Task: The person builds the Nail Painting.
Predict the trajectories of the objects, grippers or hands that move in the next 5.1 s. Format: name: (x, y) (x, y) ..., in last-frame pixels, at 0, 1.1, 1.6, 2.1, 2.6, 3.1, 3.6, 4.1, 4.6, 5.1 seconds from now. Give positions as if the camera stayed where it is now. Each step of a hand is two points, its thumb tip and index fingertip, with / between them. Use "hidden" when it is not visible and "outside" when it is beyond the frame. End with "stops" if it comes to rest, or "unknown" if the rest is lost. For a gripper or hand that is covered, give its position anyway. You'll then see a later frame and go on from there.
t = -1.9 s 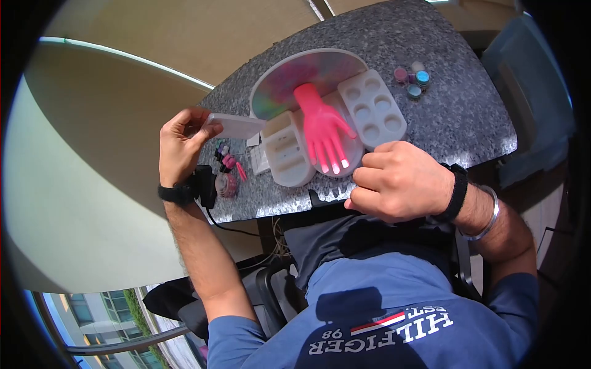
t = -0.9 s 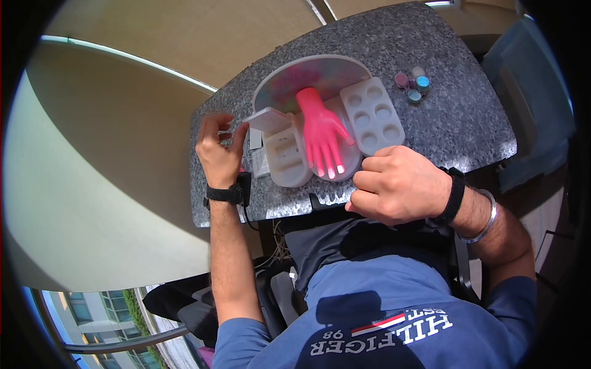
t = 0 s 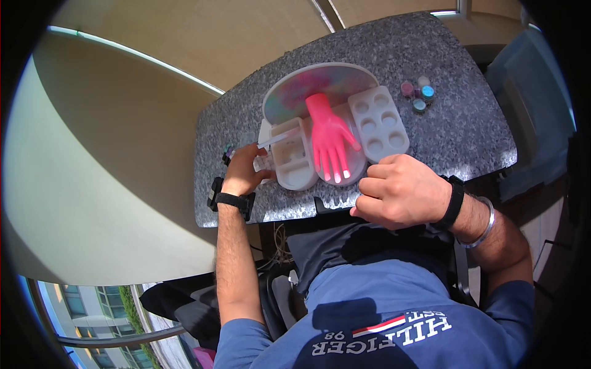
sheet of adhesive nail tabs: (264, 163) hidden (283, 128) (282, 128) (282, 128) (282, 128) (282, 128) (282, 128) (282, 128) hidden
flat packet with white strip: (265, 132) (265, 132) (265, 132) (265, 132) (263, 141) (241, 131) (244, 126) (262, 114) (260, 114) (271, 117)
left hand: (269, 173)/(263, 156) (264, 120)/(265, 118) (269, 127)/(272, 122) (252, 138)/(252, 131) (268, 154)/(257, 139) (241, 146)/(232, 136) (225, 137)/(227, 125) (237, 122)/(245, 110) (237, 123)/(241, 110) (258, 116)/(256, 111)
right hand: (359, 211)/(380, 204) (365, 182)/(374, 177) (368, 184)/(374, 179) (367, 186)/(375, 181) (368, 188)/(374, 181) (370, 189)/(374, 183) stops

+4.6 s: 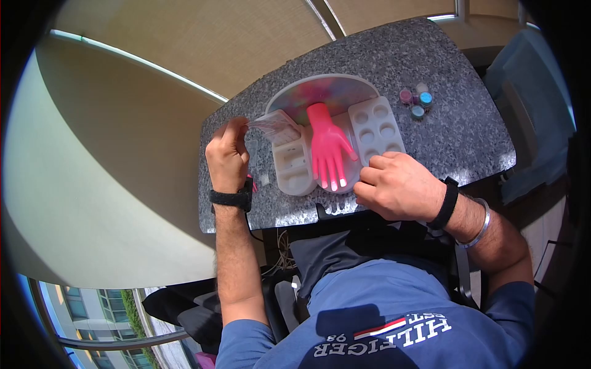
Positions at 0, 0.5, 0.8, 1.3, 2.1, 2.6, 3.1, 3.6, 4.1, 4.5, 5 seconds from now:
flat packet with white strip: (262, 124) (273, 126) (274, 129) (274, 129) hidden hidden hidden hidden hidden hidden hidden
slim pink nail tool: (254, 185) (254, 185) (254, 185) (254, 185) (251, 185) (252, 167) (254, 147) (267, 145) (262, 144) (263, 144) (272, 143)
left hand: (240, 132)/(244, 120) (261, 125)/(258, 120) (247, 128)/(244, 125) (236, 160)/(233, 157) (248, 176)/(244, 173) (250, 177)/(244, 175) (247, 149)/(245, 143) (256, 147)/(252, 142) (253, 148)/(252, 142) (253, 145)/(252, 140) (261, 143)/(259, 140)
right hand: (368, 198)/(371, 192) (368, 198)/(371, 192) (368, 200)/(372, 193) (368, 206)/(372, 200) (360, 235)/(366, 230) (351, 236)/(367, 230) (361, 233)/(369, 226) (354, 232)/(369, 225) unknown

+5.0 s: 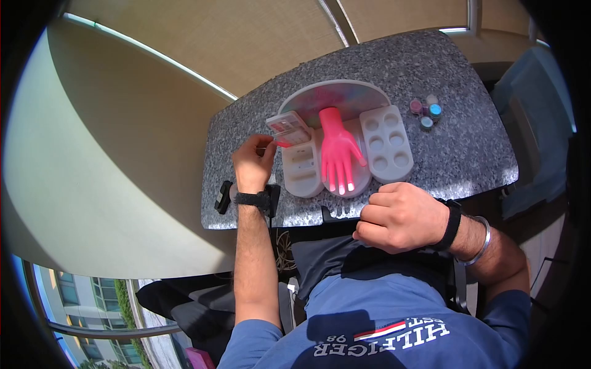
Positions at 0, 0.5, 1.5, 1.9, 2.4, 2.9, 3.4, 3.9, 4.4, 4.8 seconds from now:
tiny clear packet of nail gems: (272, 179) (272, 179) (288, 161) (294, 154) stops
roll of patterned nail foil strips: hidden hidden hidden (238, 195) (238, 195) (238, 195) (243, 192) (268, 192) (312, 218) (300, 229)
left hand: (272, 143)/(270, 139) (265, 149)/(260, 146) (266, 169)/(260, 162) (291, 159)/(285, 151) (260, 166)/(256, 163) (230, 187)/(224, 185) (249, 189)/(236, 184) (267, 201)/(251, 185) (305, 224)/(304, 196) (301, 225)/(302, 203)
right hand: (371, 234)/(377, 228) (372, 234)/(378, 227) (372, 233)/(378, 227) (372, 234)/(379, 228) (372, 234)/(377, 229) (368, 234)/(377, 229) (369, 236)/(373, 231) (356, 232)/(366, 228) (330, 247)/(316, 197) (316, 238)/(290, 219)

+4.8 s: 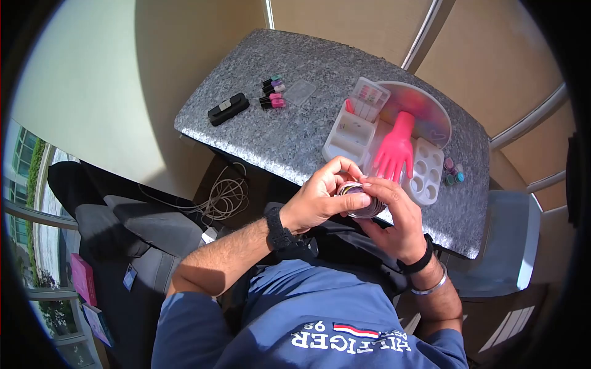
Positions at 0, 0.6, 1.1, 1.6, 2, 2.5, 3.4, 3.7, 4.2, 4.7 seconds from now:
roll of patterned nail foil strips: (359, 200) (368, 200) (370, 202) (366, 204) (366, 197) (355, 175) (342, 161) (344, 162) (345, 162) (350, 178)
left hand: (362, 197)/(363, 175) (371, 200)/(381, 180) (366, 201)/(370, 186) (367, 198)/(369, 187) (357, 181)/(355, 169) (344, 163)/(350, 148) (329, 149)/(337, 138) (328, 150)/(336, 141) (328, 151)/(336, 142) (346, 164)/(353, 162)
right hand: (358, 216)/(365, 186) (374, 220)/(396, 185) (377, 224)/(386, 193) (383, 222)/(388, 215) (389, 221)/(396, 216) (388, 225)/(395, 222) (406, 237)/(419, 233) (416, 225)/(431, 224) (428, 214)/(441, 212) (441, 201)/(452, 201)

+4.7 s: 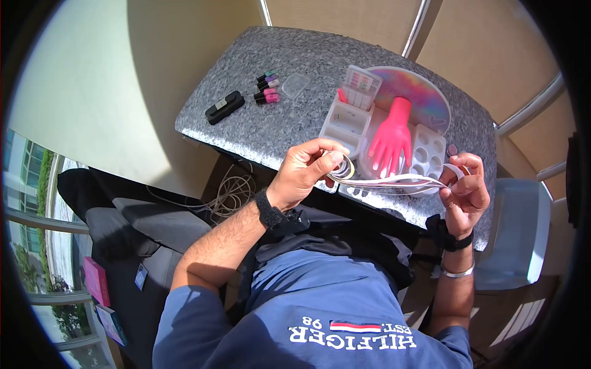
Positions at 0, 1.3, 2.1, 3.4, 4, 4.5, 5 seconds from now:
roll of patterned nail foil strips: (340, 169) (354, 206) (367, 246) (362, 193) (365, 193) (369, 201) (374, 207)
left hand: (336, 155)/(344, 152) (358, 205)/(365, 200) (372, 255)/(379, 245) (361, 195)/(364, 177) (360, 195)/(364, 180) (358, 197)/(363, 187) (364, 200)/(367, 193)
right hand: (439, 189)/(452, 190) (454, 185)/(466, 183) (410, 180)/(423, 176) (363, 213)/(373, 191) (359, 215)/(374, 189) (356, 224)/(374, 184) (355, 227)/(370, 188)

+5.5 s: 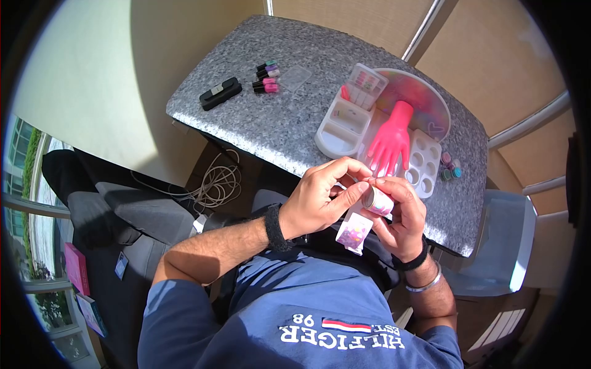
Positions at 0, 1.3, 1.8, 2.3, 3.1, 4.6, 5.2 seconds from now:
roll of patterned nail foil strips: (376, 202) (358, 205) (362, 201) (365, 200) (378, 202) stops
left hand: (364, 188)/(369, 174) (374, 222)/(367, 187) (378, 222)/(364, 170) (369, 201)/(372, 174) (369, 214)/(377, 179) (372, 204)/(378, 177) (371, 213)/(379, 176)
right hand: (362, 212)/(376, 182) (356, 223)/(361, 194) (359, 215)/(364, 183) (369, 208)/(367, 176) (369, 212)/(375, 184) (375, 213)/(383, 198) (376, 220)/(389, 197)

